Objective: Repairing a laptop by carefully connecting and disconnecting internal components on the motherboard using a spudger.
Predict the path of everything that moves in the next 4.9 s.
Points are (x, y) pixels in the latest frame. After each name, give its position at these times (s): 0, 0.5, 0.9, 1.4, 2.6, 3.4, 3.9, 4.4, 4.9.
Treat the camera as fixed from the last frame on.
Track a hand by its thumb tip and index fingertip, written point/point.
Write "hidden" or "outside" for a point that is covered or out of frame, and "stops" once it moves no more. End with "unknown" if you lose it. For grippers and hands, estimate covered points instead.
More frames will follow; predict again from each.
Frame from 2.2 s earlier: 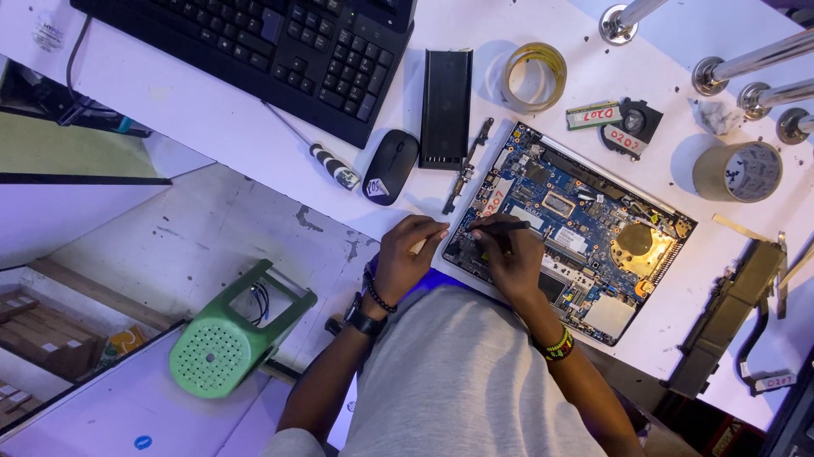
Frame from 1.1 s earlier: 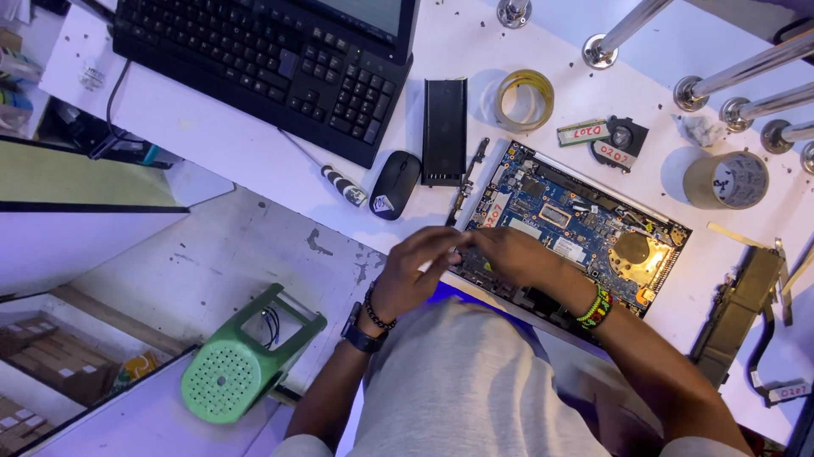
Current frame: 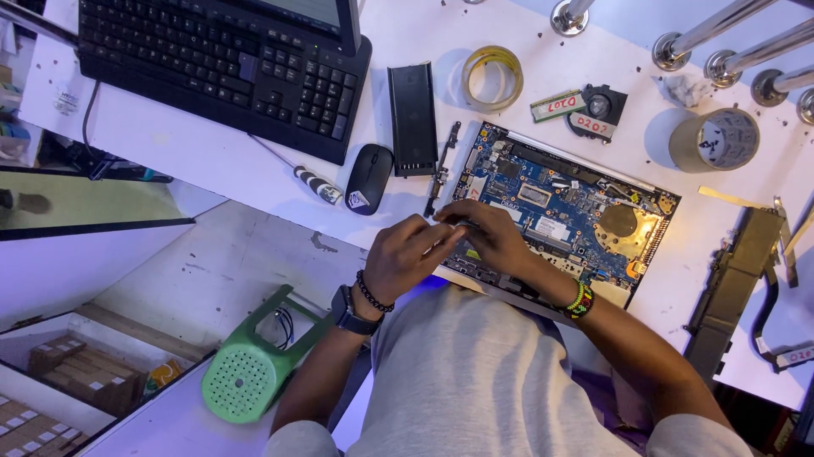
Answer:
black spudger tool: (460, 225) (463, 218) (465, 213) (468, 206) (623, 218) (675, 327) (624, 290) (502, 213) (511, 159)
narrow black bracket strip: (443, 169) (443, 169) (443, 169) (443, 169) (443, 169) (441, 176) (452, 197) (463, 195) (464, 174)
left hand: (459, 235)/(455, 235) (438, 234)/(447, 228) (444, 234)/(461, 228) (438, 221)/(431, 218) (425, 200)/(422, 191) (428, 212)/(431, 197) (441, 230)/(444, 201) (451, 221)/(452, 201) (466, 195)/(463, 180)
right hand: (456, 225)/(443, 214) (439, 239)/(435, 234) (449, 229)/(440, 230) (458, 214)/(453, 214) (605, 232)/(603, 220) (660, 313)/(655, 316) (615, 277)/(572, 250) (488, 218)/(483, 207) (490, 165)/(495, 156)

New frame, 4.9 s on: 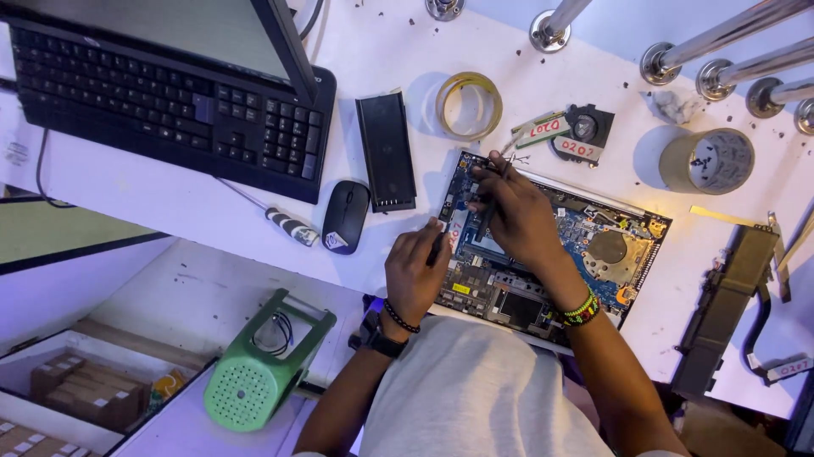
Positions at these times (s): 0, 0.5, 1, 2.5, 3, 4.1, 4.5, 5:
black spudger tool: (495, 197) (483, 193) (483, 192) (477, 187) (472, 212) (477, 203) (472, 208) (478, 211)
narrow black bracket strip: (446, 209) (447, 202) (449, 201) (439, 237) (441, 240) (442, 228) stops
left hand: (449, 236)/(445, 223) (456, 225)/(449, 219) (454, 221)/(446, 220) (436, 281)/(424, 253) (430, 280)/(429, 261) (445, 259)/(444, 249) (438, 260)/(442, 251) (450, 237)/(446, 227)
right hand: (473, 202)/(478, 194) (463, 190)/(475, 185) (464, 186)/(473, 181) (465, 197)/(471, 191) (454, 221)/(458, 214) (464, 202)/(471, 191) (466, 197)/(467, 189) (468, 209)/(466, 198)

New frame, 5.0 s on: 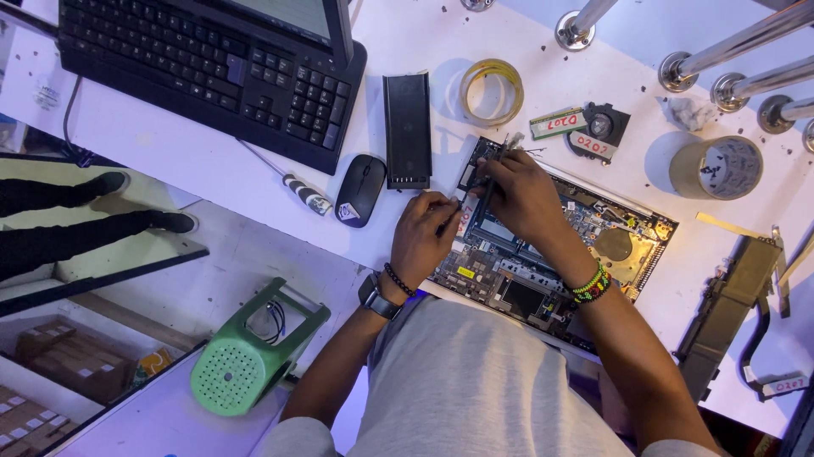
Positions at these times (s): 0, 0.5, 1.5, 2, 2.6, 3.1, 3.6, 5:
black spudger tool: (490, 190) (481, 188) (490, 178) (484, 179) (498, 193) (532, 242) (522, 264) (561, 306)
left hand: (461, 213)/(458, 203) (454, 223)/(449, 213) (451, 235)/(446, 226) (453, 229)/(445, 226) (455, 229)/(452, 227) (455, 207)/(477, 180) (479, 201)/(480, 175) (407, 197)/(400, 196)
right hand: (480, 188)/(480, 176) (479, 186)/(480, 166) (486, 177)/(484, 168) (486, 178)/(485, 161) (485, 190)/(479, 181) (526, 230)/(508, 220) (508, 252)/(503, 245) (539, 282)/(530, 274)

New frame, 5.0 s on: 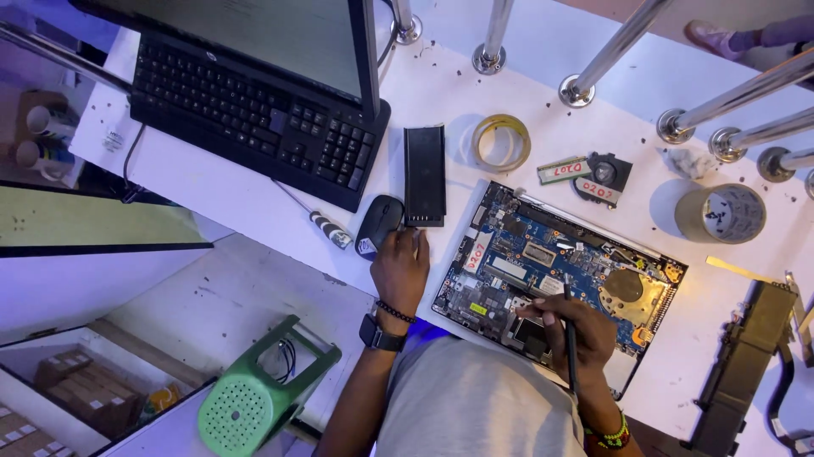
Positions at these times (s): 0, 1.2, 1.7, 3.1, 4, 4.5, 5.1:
black spudger tool: (570, 338) (558, 298) (581, 311) (560, 294) (514, 256) (517, 253) (541, 258)
left hand: (423, 234)/(417, 233) (484, 284)/(495, 281) (498, 281)/(513, 277) (434, 280)/(437, 269) (462, 288)/(465, 263) (465, 276)/(465, 260) (467, 257)/(466, 243)
right hand: (547, 314)/(539, 307) (539, 305)/(535, 287) (559, 308)/(559, 297) (529, 289)/(563, 279) (489, 253)/(508, 247) (492, 248)/(510, 244) (516, 252)/(539, 248)

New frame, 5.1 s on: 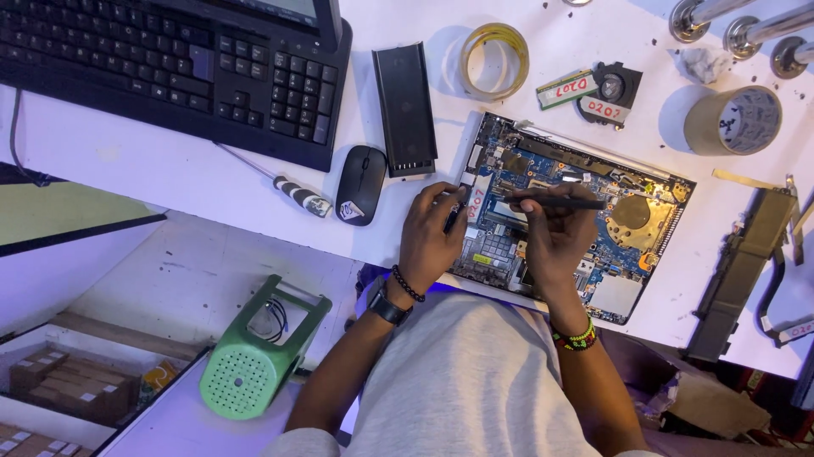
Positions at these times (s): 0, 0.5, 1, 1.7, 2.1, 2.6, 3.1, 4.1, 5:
black spudger tool: (556, 202) (568, 202) (589, 198) (594, 195) (598, 197) (602, 200) (599, 200) (588, 201) (592, 204)
narrow black bracket strip: (463, 194) (465, 193) (471, 192) (476, 185) (474, 181) (475, 176) (477, 174) (469, 198) hidden
left hand: (466, 208)/(464, 191) (475, 195)/(469, 173) (477, 188)/(476, 177) (479, 184)/(476, 180) (477, 186)/(473, 185) (471, 186)/(468, 187) (473, 183)/(470, 191) (469, 219)/(485, 189) (469, 220)/(481, 182)
right hand: (527, 197)/(552, 190) (539, 198)/(562, 190) (558, 196)/(581, 188) (563, 193)/(587, 185) (568, 195)/(591, 187) (570, 197)/(593, 189) (571, 200)/(592, 193) (557, 200)/(578, 192) (560, 201)/(581, 192)

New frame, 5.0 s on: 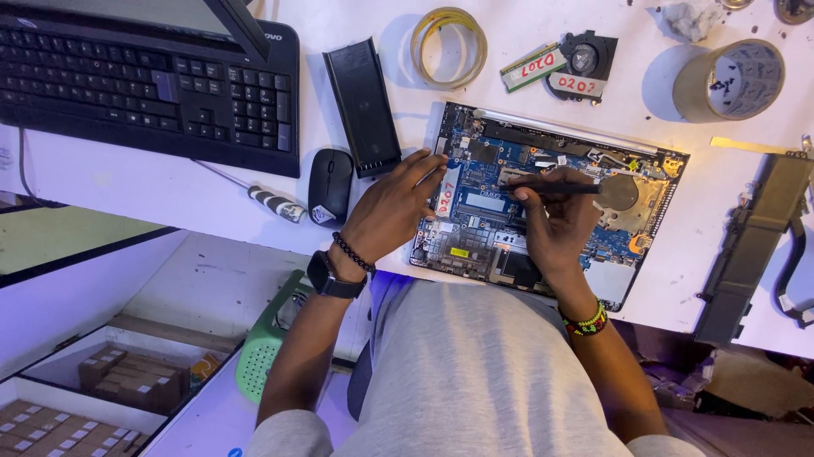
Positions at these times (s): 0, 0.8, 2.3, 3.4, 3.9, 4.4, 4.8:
black spudger tool: (553, 188) (552, 191) (571, 229) (518, 189) (500, 167) (475, 172) (516, 132)
narrow black bracket strip: hidden hidden (447, 187) (425, 201) (418, 194) (418, 194) hidden
left hand: (436, 213)/(444, 173) (442, 204)/(453, 141) (452, 202)/(461, 155) (433, 213)/(416, 195) (397, 249)/(400, 235) (399, 236)/(397, 219) (438, 170)/(443, 139)
right hand: (520, 188)/(542, 176) (524, 192)/(546, 180) (546, 228)/(564, 219) (515, 197)/(506, 190) (500, 170)/(493, 159) (466, 178)/(473, 167) (497, 137)/(513, 124)

